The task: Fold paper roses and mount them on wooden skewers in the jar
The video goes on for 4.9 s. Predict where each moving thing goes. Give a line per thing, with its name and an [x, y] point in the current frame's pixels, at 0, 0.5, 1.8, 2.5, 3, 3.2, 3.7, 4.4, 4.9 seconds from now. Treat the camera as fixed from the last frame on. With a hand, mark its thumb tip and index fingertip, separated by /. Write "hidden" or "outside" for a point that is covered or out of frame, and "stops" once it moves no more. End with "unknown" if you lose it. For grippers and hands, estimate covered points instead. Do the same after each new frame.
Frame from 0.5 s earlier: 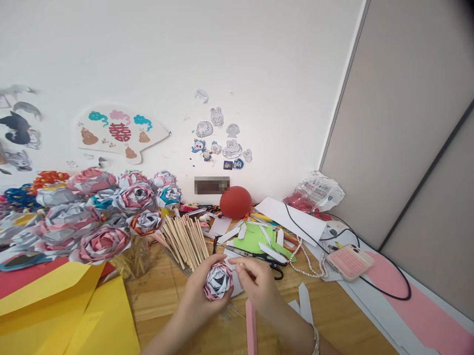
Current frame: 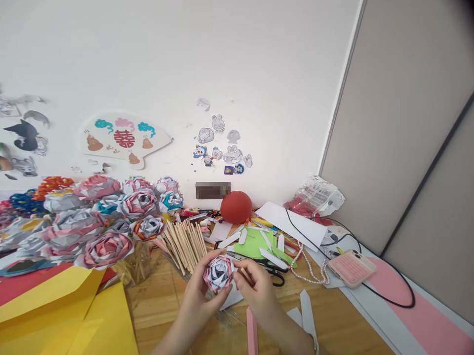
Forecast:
pink and white paper rose: [219, 273] [216, 283] [222, 287] [223, 290] [222, 290] [224, 292] stops
left hand: [226, 281]/[218, 253] [226, 284]/[216, 263] [226, 290]/[229, 269] [227, 293]/[231, 272] [226, 294]/[230, 274] [226, 294]/[230, 274] [225, 294]/[230, 274] [225, 298]/[231, 278] [225, 298]/[231, 279]

